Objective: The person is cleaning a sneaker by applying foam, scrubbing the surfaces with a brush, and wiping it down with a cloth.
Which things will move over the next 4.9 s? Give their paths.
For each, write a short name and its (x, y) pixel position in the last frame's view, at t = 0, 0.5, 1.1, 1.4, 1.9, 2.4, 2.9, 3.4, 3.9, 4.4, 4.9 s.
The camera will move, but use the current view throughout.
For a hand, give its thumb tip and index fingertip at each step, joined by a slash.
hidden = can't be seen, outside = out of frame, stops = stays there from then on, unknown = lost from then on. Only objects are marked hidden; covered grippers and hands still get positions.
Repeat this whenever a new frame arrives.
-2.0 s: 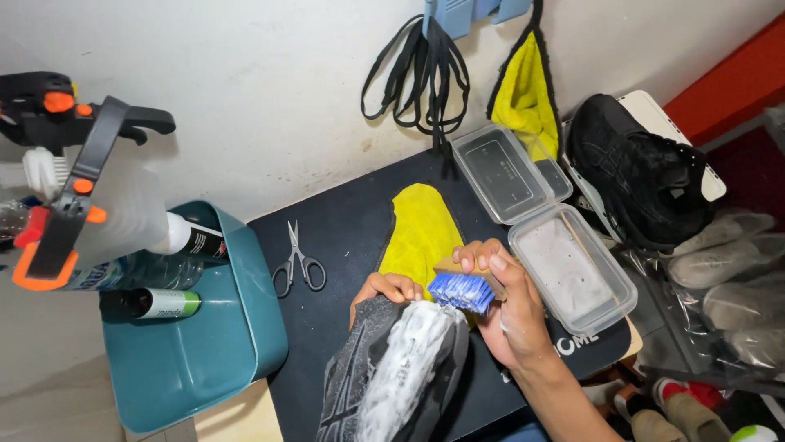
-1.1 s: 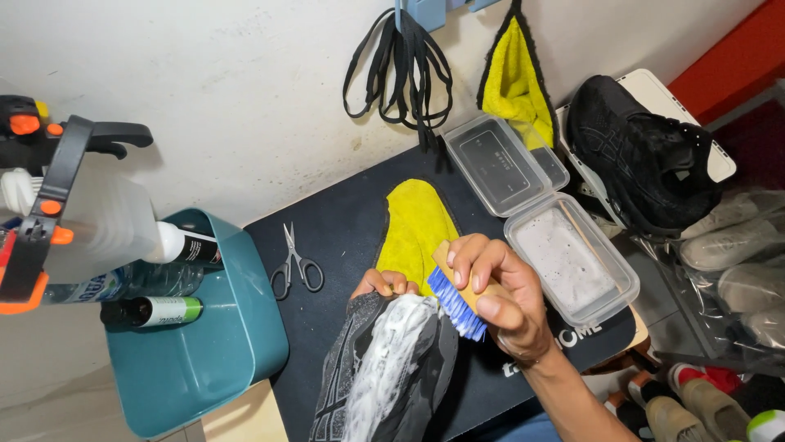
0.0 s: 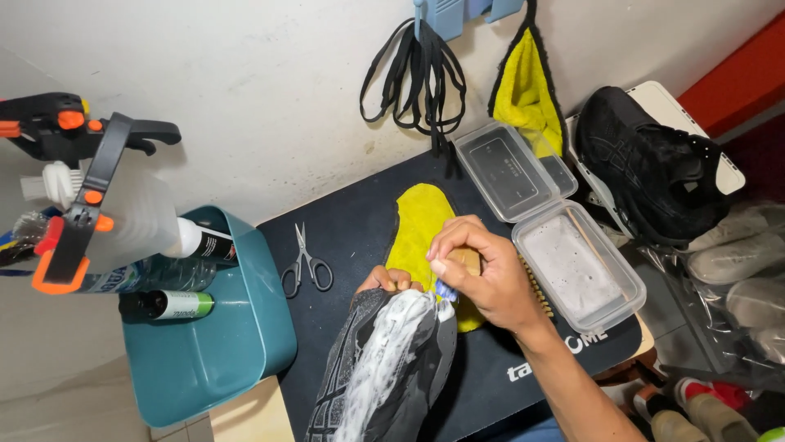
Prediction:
gray knit sneaker: (375, 381) (379, 380) (381, 388) (383, 415) (388, 420) (383, 416) (405, 412) (420, 421) (407, 428) (415, 420) (418, 424)
wooden brush with blue bristles: (457, 273) (450, 295) (440, 273) (469, 291) (460, 313) (455, 317) (451, 336) (465, 345) (460, 301) (424, 403) (443, 330)
left hand: (388, 311)/(392, 288) (383, 306)/(388, 287) (370, 315)/(388, 295) (412, 323)/(416, 320) (412, 325)/(423, 328) (413, 301)/(416, 299) (400, 288)/(416, 294) (412, 297)/(423, 289) (394, 310)/(414, 307) (414, 295)/(424, 295) (412, 294)/(433, 295)
right hand: (432, 265)/(441, 266) (484, 295)/(475, 284) (463, 274)/(453, 260) (491, 269)/(457, 280) (455, 290)/(447, 307) (446, 323)/(450, 310) (439, 365)/(451, 343) (452, 373)/(463, 356) (457, 305)/(462, 286) outside (443, 339)/(449, 320)

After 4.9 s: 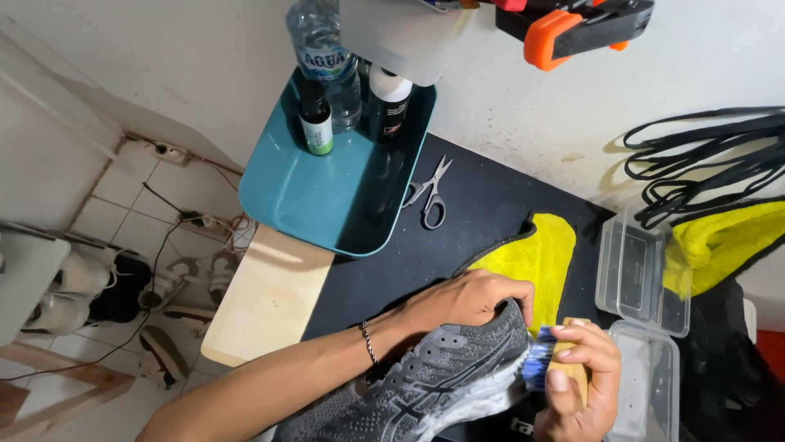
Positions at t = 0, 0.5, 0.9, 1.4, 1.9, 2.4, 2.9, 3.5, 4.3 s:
gray knit sneaker: (420, 400) (424, 405) (419, 404) (432, 402) (432, 410) (434, 418) (439, 415) (450, 401) (451, 405)
wooden brush with blue bristles: (556, 361) (560, 347) (524, 394) (551, 388) (506, 417) (482, 438) (525, 431) (560, 391) (544, 406)
left hand: (498, 300)/(527, 319) (493, 309)/(532, 326) (505, 312)/(527, 324) (497, 311)/(529, 329) (516, 318)/(531, 333) (522, 320)/(533, 336) (526, 320)/(534, 333) (515, 298)/(533, 313) (517, 297)/(525, 308)
right hand: (558, 370)/(563, 357) (567, 345)/(567, 344) (483, 420)/(505, 415) (522, 405)/(530, 405) (482, 432)/outside (510, 427)/(545, 437) outside (515, 401)/(529, 402) (504, 428)/(521, 428)

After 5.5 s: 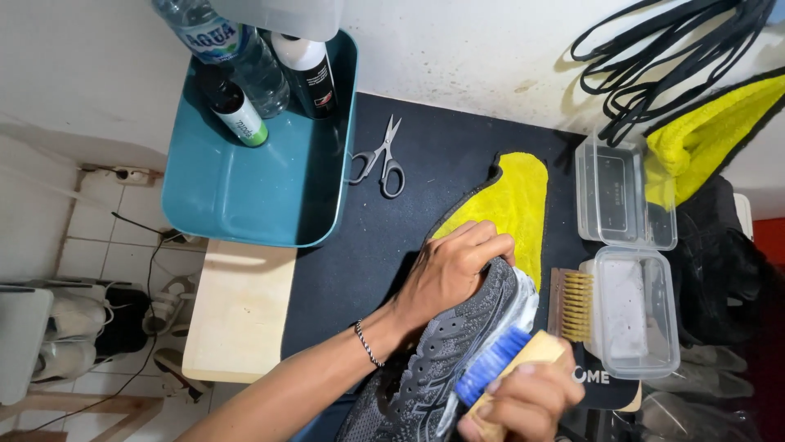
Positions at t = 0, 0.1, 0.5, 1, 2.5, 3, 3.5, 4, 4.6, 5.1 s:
gray knit sneaker: (439, 374) (438, 376) (438, 382) (426, 364) (467, 289) (473, 261) (482, 274) (484, 273) (487, 277) (493, 280)
wooden brush with blue bristles: (509, 377) (496, 387) (513, 363) (591, 311) (571, 342) (526, 317) (527, 302) (532, 300) (533, 291) (541, 306)
left hand: (508, 258)/(504, 265) (505, 256)/(503, 265) (504, 258)/(509, 266) (484, 243)/(491, 249) (468, 283)/(444, 202) (477, 246)/(476, 167) (481, 255)/(485, 182) (480, 252)/(479, 190) (489, 259)/(492, 196) (490, 262)/(500, 195)
right hand: (464, 418)/(488, 409) (452, 425)/(473, 420) (460, 397)/(483, 394) (668, 317)/(623, 303) (634, 371)/(591, 335) (523, 348)/(516, 312) (525, 308)/(518, 298) (533, 319)/(530, 295) (534, 313)/(527, 293) (543, 328)/(532, 310)

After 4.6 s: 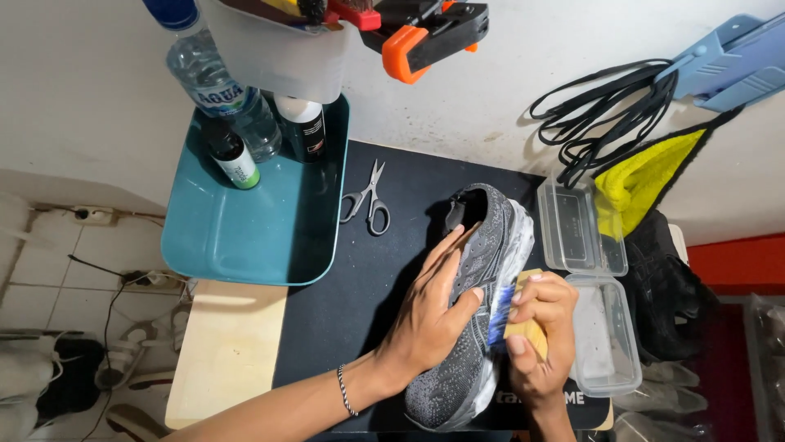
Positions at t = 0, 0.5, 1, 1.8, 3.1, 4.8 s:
wooden brush with blue bristles: (516, 316) (524, 328) (523, 359) (526, 301) (527, 315) hidden
left hand: (477, 288)/(475, 232) (477, 291)/(482, 230) (468, 286)/(465, 231) (468, 288)/(474, 233) (479, 297)/(485, 249) (475, 297)/(481, 274)
right hand: (520, 335)/(511, 317) (529, 348)/(516, 332) (520, 384)/(509, 363) (516, 329)/(522, 285) (529, 338)/(521, 323) unknown

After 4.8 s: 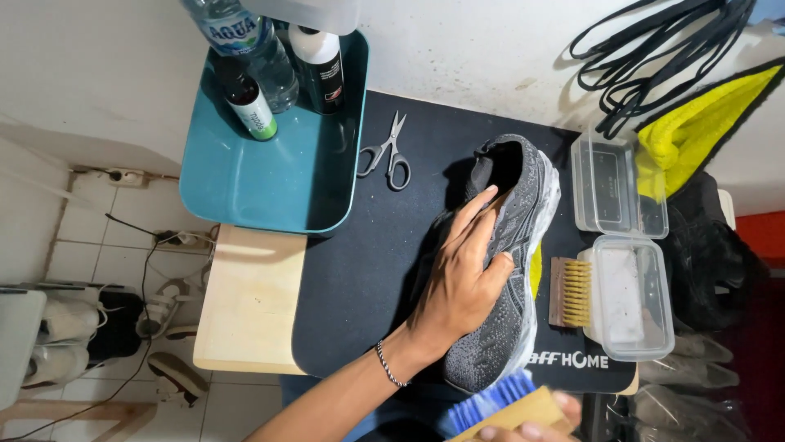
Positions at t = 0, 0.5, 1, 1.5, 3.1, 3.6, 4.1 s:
wooden brush with blue bristles: hidden (530, 388) (537, 371) (549, 363) (503, 413) (541, 372) (560, 330)
left hand: (498, 251)/(506, 228) (498, 250)/(503, 236) (503, 256)/(512, 206) (496, 248)/(502, 221) (499, 249)/(512, 194) (501, 252)/(512, 202) (501, 250)/(506, 199)

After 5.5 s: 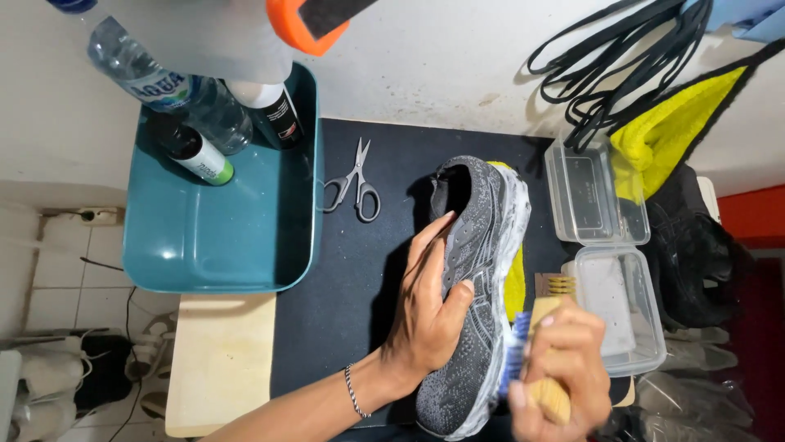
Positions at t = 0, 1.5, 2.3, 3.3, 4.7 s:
wooden brush with blue bristles: (535, 359) (530, 365) (525, 377) (525, 353) (517, 324)
right hand: (513, 381)/(522, 378) (529, 416)/(530, 403) (521, 421)/(526, 415) (519, 394)/(522, 382) (507, 354)/(514, 359)

